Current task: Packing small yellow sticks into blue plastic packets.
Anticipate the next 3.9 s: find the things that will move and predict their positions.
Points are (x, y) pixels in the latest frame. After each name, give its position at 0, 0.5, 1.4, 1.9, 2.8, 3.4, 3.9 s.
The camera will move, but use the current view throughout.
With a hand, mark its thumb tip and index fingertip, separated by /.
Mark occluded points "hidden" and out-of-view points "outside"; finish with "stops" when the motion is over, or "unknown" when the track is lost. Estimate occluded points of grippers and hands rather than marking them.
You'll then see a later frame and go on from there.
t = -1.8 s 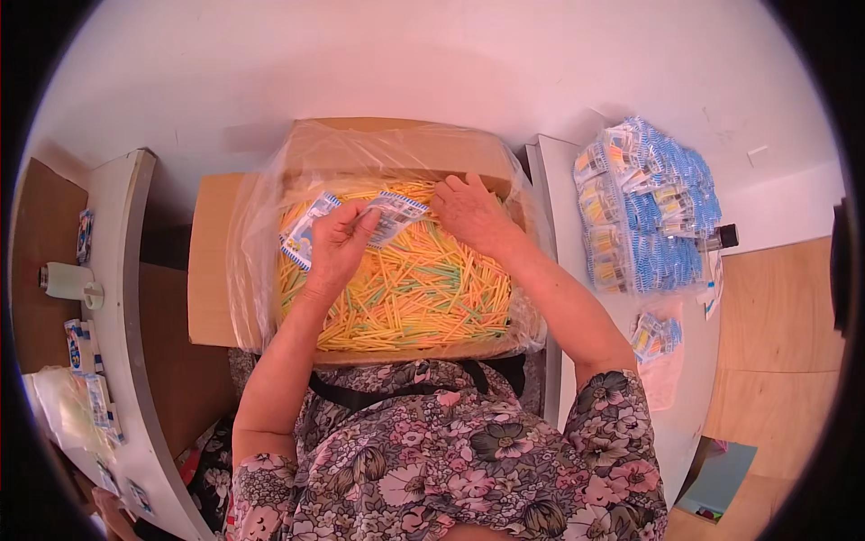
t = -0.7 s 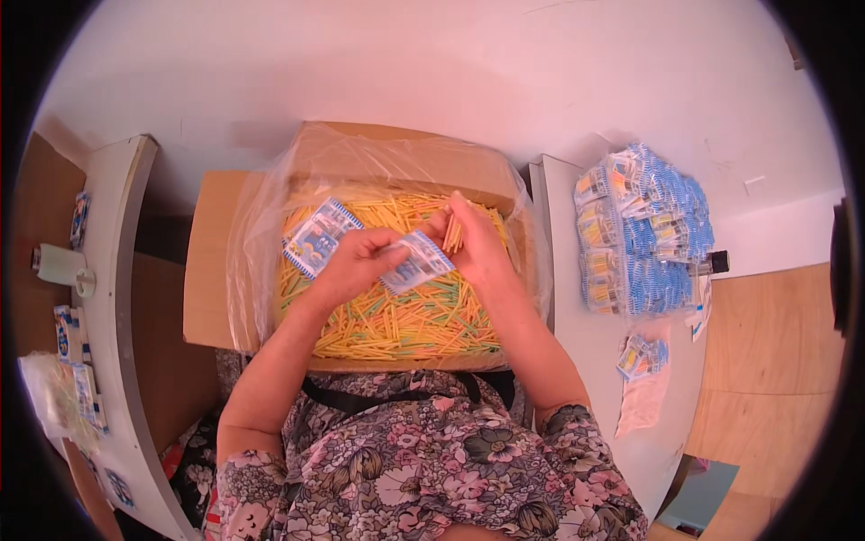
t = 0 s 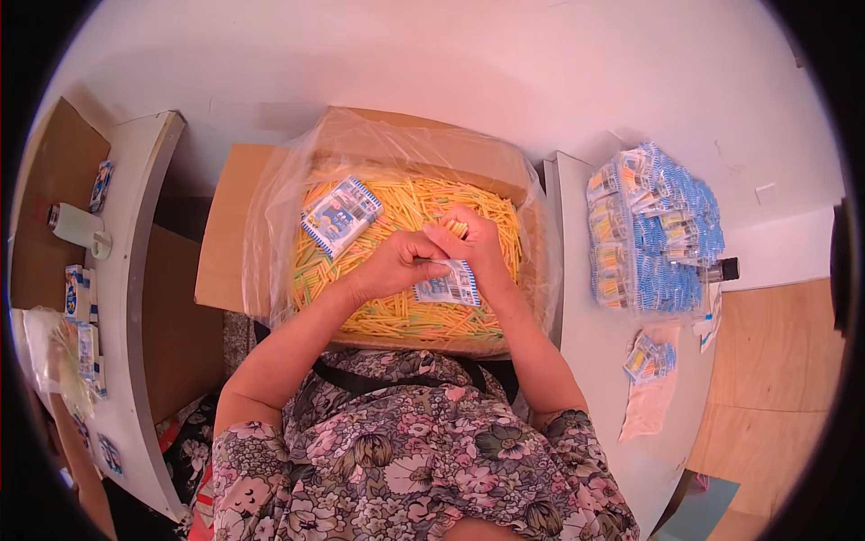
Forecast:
blue and white plastic packet: (446, 283) (442, 245) (449, 253) (635, 364) (633, 361) (637, 362) (643, 363)
blue and white plastic packet: (341, 216) (341, 216) (341, 216) (341, 216) (321, 199) (354, 205) (425, 220)
bunch of yellow sticks: (456, 230) (487, 244) hidden hidden hidden hidden hidden
left hand: (443, 273)/(446, 272) (434, 249)/(438, 239) (431, 254)/(437, 252) (331, 211)/(328, 180) (308, 205)/(306, 162) (336, 197)/(329, 189) (421, 209)/(425, 210)
right hand: (432, 229)/(443, 237) (488, 210)/(490, 223) (454, 258)/(478, 230) (643, 363)/(651, 351) (649, 358)/(657, 360) (649, 342)/(654, 336) (495, 255)/(507, 258)

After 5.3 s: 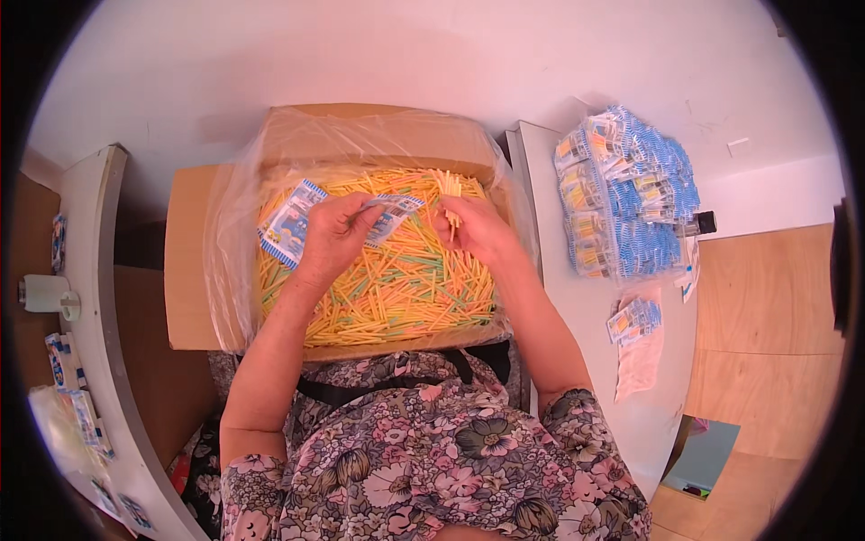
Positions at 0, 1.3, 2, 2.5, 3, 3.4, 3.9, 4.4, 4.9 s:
blue and white plastic packet: (387, 216) (417, 262) (428, 289) (414, 275) (418, 249) (437, 259) (433, 255) (427, 251) (494, 289)
bunch of yellow sticks: (450, 200) (482, 215) (447, 240) (463, 262) (493, 266) (467, 236) (469, 227) (446, 232) hidden
left hand: (375, 210)/(375, 208) (413, 254)/(420, 248) (431, 282)/(437, 273) (419, 271)/(425, 270) (413, 246)/(416, 247) (422, 263)/(430, 255) (421, 258)/(428, 253) (416, 246)/(424, 244) (369, 235)/(372, 225)
right hand: (443, 200)/(442, 214) (470, 208)/(451, 203) (425, 244)/(430, 231) (457, 254)/(462, 256) (479, 237)/(478, 249) (454, 207)/(456, 220) (459, 197)/(461, 209) (433, 216)/(443, 220) (520, 293)/(525, 275)

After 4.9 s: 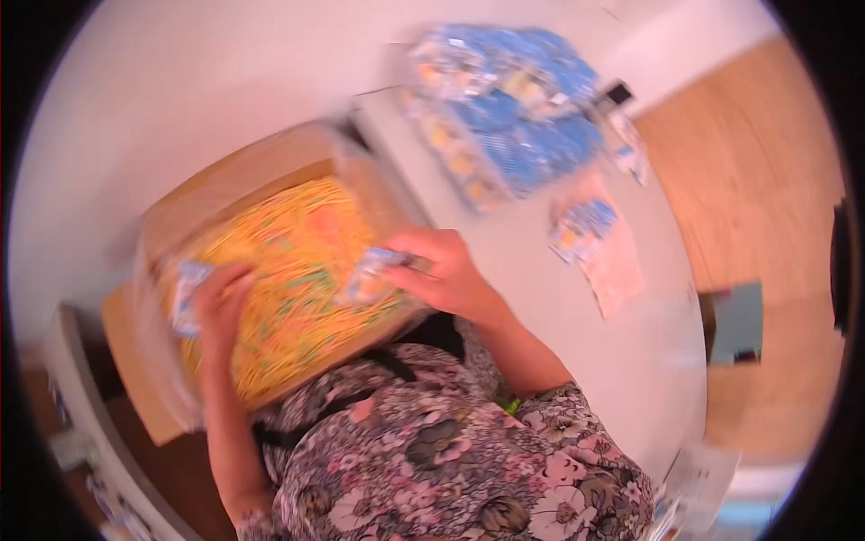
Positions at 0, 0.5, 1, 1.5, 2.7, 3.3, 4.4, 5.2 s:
blue and white plastic packet: (373, 276) (579, 238) (576, 239) stops
blue and white plastic packet: (192, 296) (199, 282) (192, 292) (218, 231) (187, 239) (196, 240) (223, 256) (313, 310)
bunch of yellow sticks: hidden hidden hidden hidden (294, 215) (288, 215) (295, 211) (309, 229)
left hand: (244, 282)/(244, 271) (194, 308)/(172, 281) (171, 306)/(155, 293) (196, 239)/(206, 241) (171, 249)/(177, 251) (178, 249)/(184, 247) (207, 260)/(214, 260) (305, 306)/(307, 307)
right hand: (398, 268)/(393, 248) (588, 221)/(601, 202) (497, 214)/(497, 193) (258, 242)/(267, 233) (279, 211)/(280, 217) (272, 198)/(271, 202) (272, 186)/(274, 199) (299, 204)/(286, 221)

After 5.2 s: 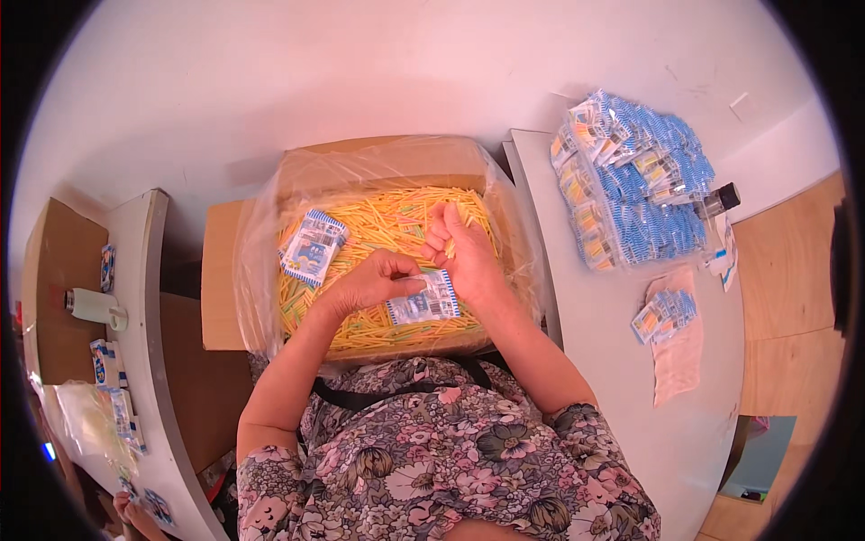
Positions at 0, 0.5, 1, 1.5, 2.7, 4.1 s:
blue and white plastic packet: (423, 298) (439, 288) (445, 294) (420, 250) (407, 237) (438, 241)
bunch of yellow sticks: (453, 227) (451, 243) (445, 242) (484, 246) (480, 265) hidden
left hand: (421, 290)/(421, 293) (432, 284)/(436, 283) (437, 287)/(440, 282) (411, 243)/(415, 248) (404, 240)/(410, 240) (424, 252)/(432, 249)
right hand: (452, 204)/(435, 213) (446, 219)/(430, 224) (422, 244)/(433, 240) (472, 213)/(470, 221) (464, 240)/(467, 244) (432, 244)/(443, 224)

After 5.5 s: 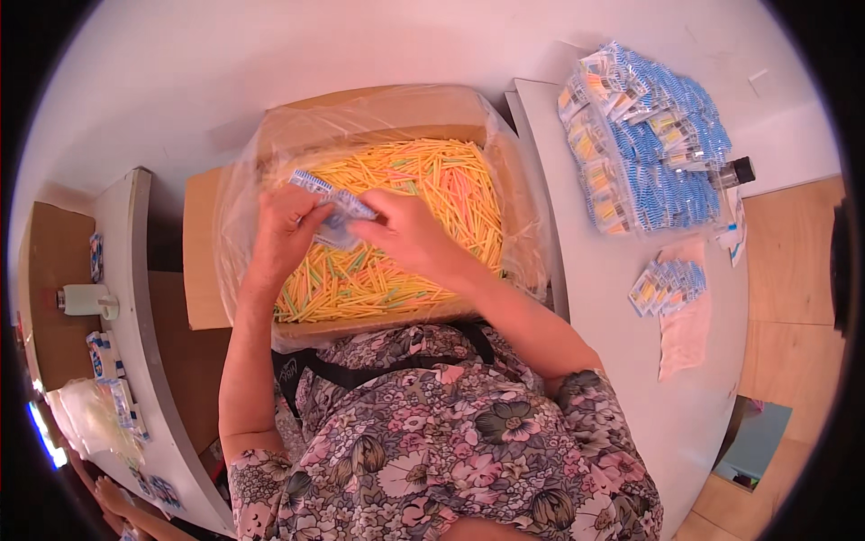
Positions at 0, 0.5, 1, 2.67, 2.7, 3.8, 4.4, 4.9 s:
blue and white plastic packet: (334, 210) (288, 184) (351, 165) (364, 169) (364, 169) (423, 234) (425, 230) (407, 213)
bunch of yellow sticks: hidden hidden hidden hidden hidden (434, 149) (439, 176) (435, 171)
left hand: (322, 208)/(318, 207) (268, 174)/(278, 173) (326, 153)/(341, 143) (341, 157)/(353, 147) (341, 157)/(352, 147) (411, 214)/(419, 209) (416, 215)/(412, 218) (394, 206)/(403, 204)
right hand: (359, 231)/(360, 208) (445, 158)/(443, 153) (447, 170)/(441, 158) (438, 201)/(455, 199) (442, 200)/(457, 198) (424, 125)/(429, 155) (446, 160)/(435, 177) (419, 145)/(417, 165)

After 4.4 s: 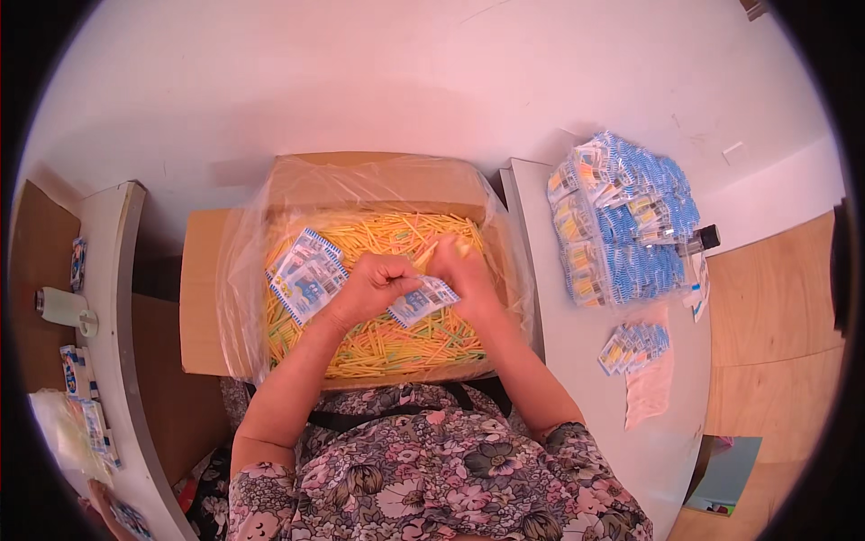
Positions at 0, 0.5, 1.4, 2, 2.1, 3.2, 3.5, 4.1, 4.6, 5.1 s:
blue and white plastic packet: (422, 298) (407, 280) (426, 311) (423, 285) (425, 271) (429, 283) (431, 288) (437, 282) (614, 353) (602, 354)
bunch of yellow sticks: (441, 250) (433, 241) (424, 260) (466, 311) (456, 332) (444, 273) hidden hidden hidden hidden
left hand: (417, 285)/(413, 287) (398, 274)/(405, 273) (423, 300)/(426, 296) (413, 282)/(417, 280) (413, 280)/(414, 276) (425, 297)/(416, 299) (424, 300)/(420, 301) (422, 289)/(431, 283) (301, 268)/(299, 233) (288, 268)/(287, 222)
right hand: (450, 236)/(436, 249) (421, 215)/(417, 234) (429, 249)/(424, 240) (454, 307)/(462, 306) (449, 331)/(460, 330) (417, 256)/(439, 253) (409, 268)/(439, 263) (441, 284)/(446, 260) (614, 347)/(627, 341) (605, 352)/(632, 338)

